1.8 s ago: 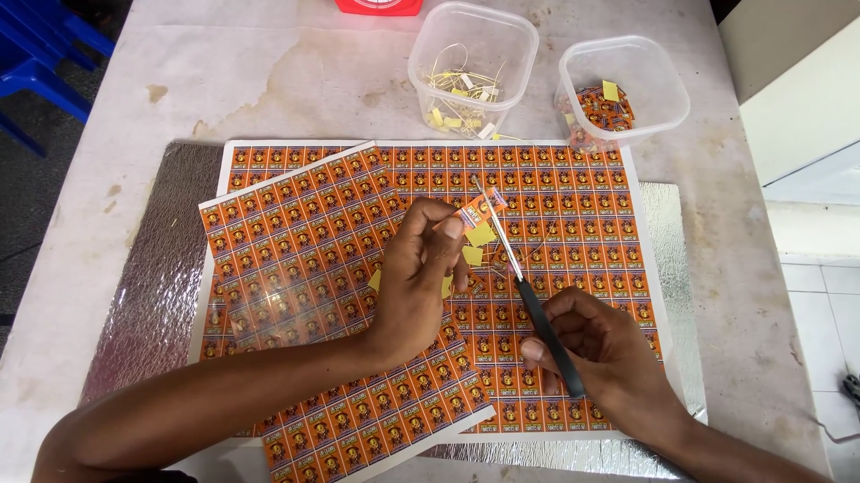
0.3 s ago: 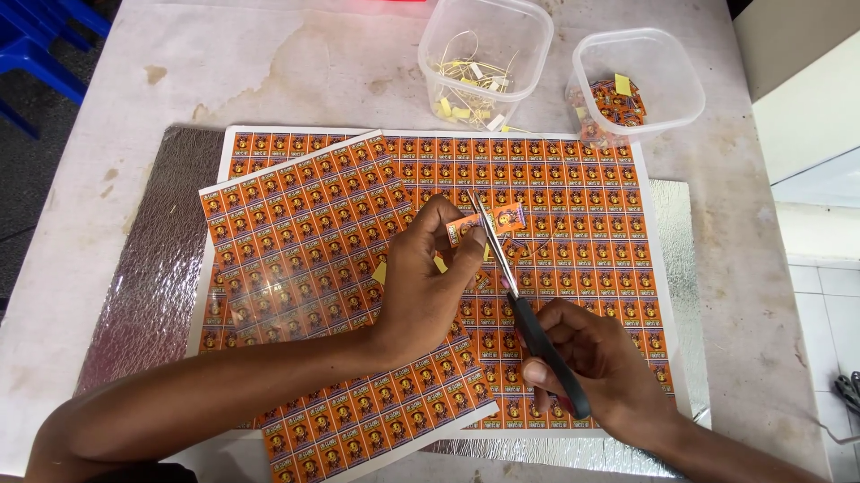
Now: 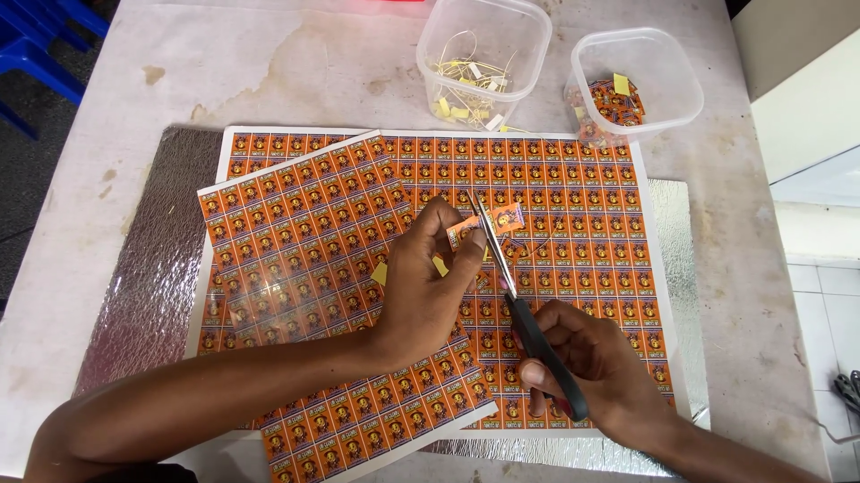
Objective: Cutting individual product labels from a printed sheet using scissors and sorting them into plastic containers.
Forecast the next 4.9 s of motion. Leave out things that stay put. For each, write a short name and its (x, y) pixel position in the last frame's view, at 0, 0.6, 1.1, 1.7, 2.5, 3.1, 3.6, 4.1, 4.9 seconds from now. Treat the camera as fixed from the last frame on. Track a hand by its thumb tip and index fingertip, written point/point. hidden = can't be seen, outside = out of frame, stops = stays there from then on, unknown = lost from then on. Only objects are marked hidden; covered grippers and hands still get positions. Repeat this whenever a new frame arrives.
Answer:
left hand: (480, 231)/(467, 251) (480, 232)/(467, 253) (482, 233)/(469, 253) (481, 235)/(470, 251) (485, 243)/(479, 253) (486, 244)/(475, 260) (490, 247)/(481, 264) stops

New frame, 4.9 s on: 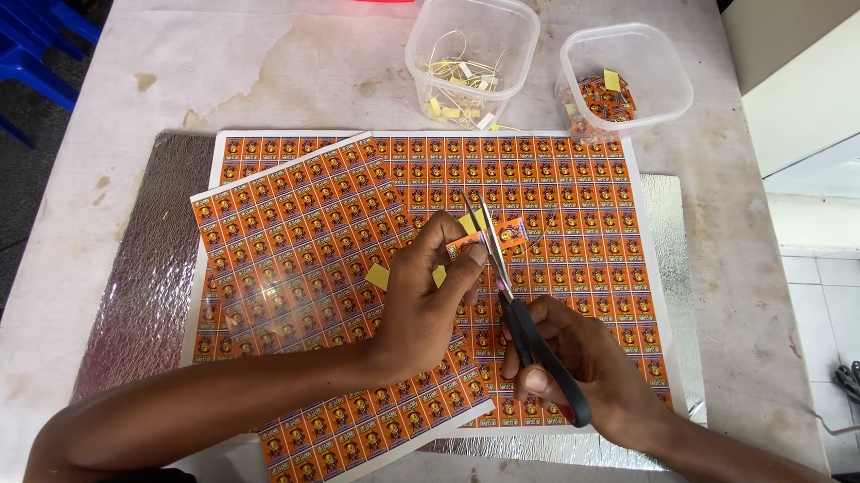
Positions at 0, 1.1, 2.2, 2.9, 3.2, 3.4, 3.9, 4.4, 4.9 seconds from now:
short orange label strip: (470, 239) (473, 245) (477, 251) (451, 230) (452, 233) stops
left hand: (480, 250)/(471, 266) (482, 255)/(471, 274) (488, 262)/(476, 278) (464, 237)/(460, 248) (469, 237)/(464, 247) (473, 238)/(460, 257) (475, 241)/(469, 253) stops
right hand: (524, 375)/(510, 341) (516, 368)/(522, 353) (520, 370)/(520, 353) (518, 374)/(519, 347) (513, 375)/(518, 353) (512, 374)/(517, 350) (513, 371)/(520, 352) (513, 372)/(522, 353) (510, 371)/(525, 360)

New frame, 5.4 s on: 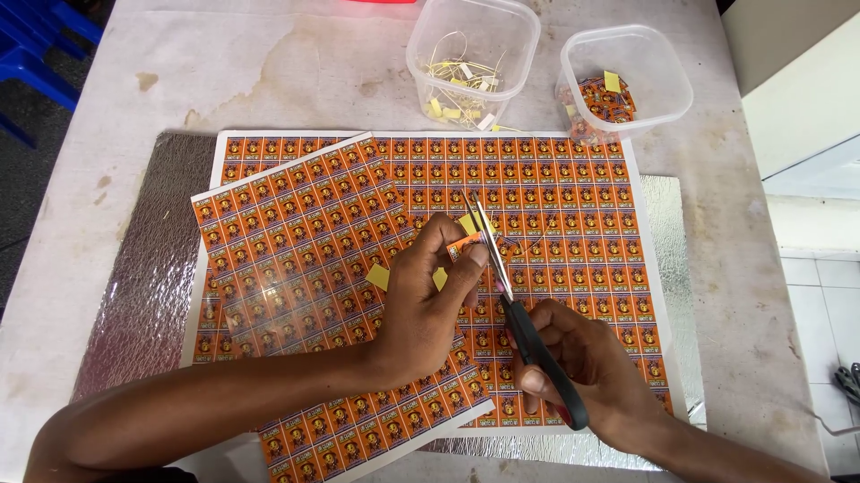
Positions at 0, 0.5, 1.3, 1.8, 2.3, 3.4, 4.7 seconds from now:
black-handled scissors: (516, 311) (515, 310) (513, 308) (516, 311) (516, 310) (550, 274) (546, 289)
short orange label strip: (464, 244) (467, 246) (466, 245) (470, 250) (472, 251) (459, 215) (452, 213)
left hand: (481, 253)/(474, 270) (481, 255)/(472, 275) (482, 255)/(474, 273) (485, 261)/(475, 281) (488, 261)/(473, 280) (471, 229)/(464, 227) (468, 226)/(467, 225)
right hand: (519, 374)/(521, 354) (515, 371)/(523, 356) (513, 371)/(522, 355) (517, 375)/(514, 350) (516, 374)/(522, 353) (540, 336)/(546, 308) (593, 324)/(591, 258)

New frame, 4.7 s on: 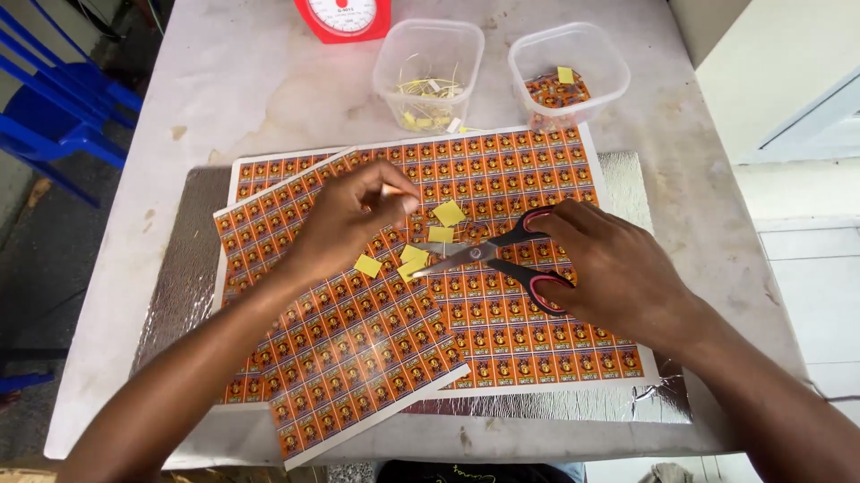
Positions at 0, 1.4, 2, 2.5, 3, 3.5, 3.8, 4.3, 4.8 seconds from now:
black-handled scissors: (494, 256) (495, 285) stops
short orange label strip: (399, 196) (401, 238) (398, 216) (407, 224) (412, 227) (422, 238) (419, 232) (405, 218) (422, 233)
orange cut label: hidden hidden (458, 228) (458, 228) (453, 227) (427, 235) (422, 230) (405, 218) (421, 233)
left hand: (413, 206)/(414, 205) (412, 240)/(409, 230) (396, 225)/(405, 212) (401, 230)/(412, 226) (405, 235)/(415, 225) (427, 252)/(427, 232) (421, 240)/(425, 232) (402, 225)/(404, 224) (414, 241)/(423, 234)
right hand: (543, 285)/(531, 225) (458, 269)/(434, 277) (480, 218)/(465, 219) (472, 229)/(446, 228) (463, 225)/(447, 222) (439, 237)/(437, 227) (432, 238)/(434, 231) (448, 263)/(446, 256) (447, 235)/(428, 237)

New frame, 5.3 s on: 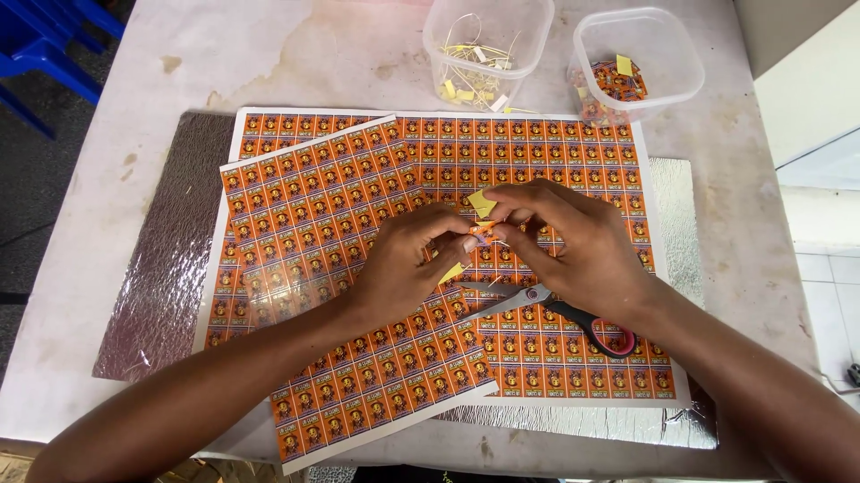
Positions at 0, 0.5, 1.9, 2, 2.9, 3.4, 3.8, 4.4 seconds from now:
short orange label strip: (484, 229) (490, 234) (494, 225) (497, 220) (519, 200) (485, 264) (481, 258) (665, 57)
yellow-backed cut label: (451, 272) (451, 272) (462, 250) (462, 235) (464, 198) (494, 265) (492, 260) (682, 56)
orange cut label: (484, 229) (490, 234) (494, 225) (497, 220) (519, 200) (485, 264) (481, 259) (665, 57)
left hand: (463, 239)/(477, 243) (469, 238)/(491, 232) (434, 259)/(440, 252) (439, 247)/(448, 233) (444, 215)/(438, 207) (469, 267)/(469, 286) (473, 268)/(475, 284) (452, 217)/(449, 219)
right hand: (504, 227)/(484, 198) (501, 233)/(476, 201) (514, 225)/(498, 213) (514, 221)/(497, 207) (538, 206)/(520, 186) (503, 263)/(486, 246) (499, 263)/(484, 244) (681, 52)/(685, 41)

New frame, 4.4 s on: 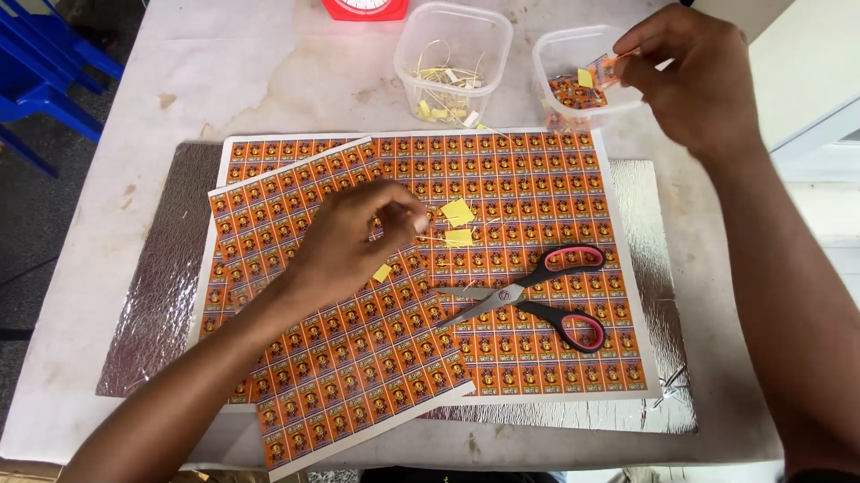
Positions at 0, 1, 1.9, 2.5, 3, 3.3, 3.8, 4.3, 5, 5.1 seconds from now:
yellow-backed cut label: (382, 272) (376, 264) (367, 264) (389, 186) (396, 203) (396, 203) (398, 185) stops
orange cut label: hidden (434, 217) (423, 214) (429, 174) (402, 200) (400, 200) (405, 180) (394, 183) stops
left hand: (421, 225)/(419, 227) (371, 285)/(379, 269) (372, 280)/(376, 267) (383, 192)/(385, 170) (393, 200)/(403, 194) (411, 230)/(407, 194) (382, 190)/(392, 180) stops
right hand: (621, 65)/(622, 55) (467, 219)/(452, 199) (426, 221)/(420, 200) (438, 181)/(430, 170) (410, 196)/(404, 192) (409, 195)/(399, 189) (419, 183)/(411, 169) (463, 200)/(455, 188) (461, 219)/(452, 203) (463, 221)/(456, 207)

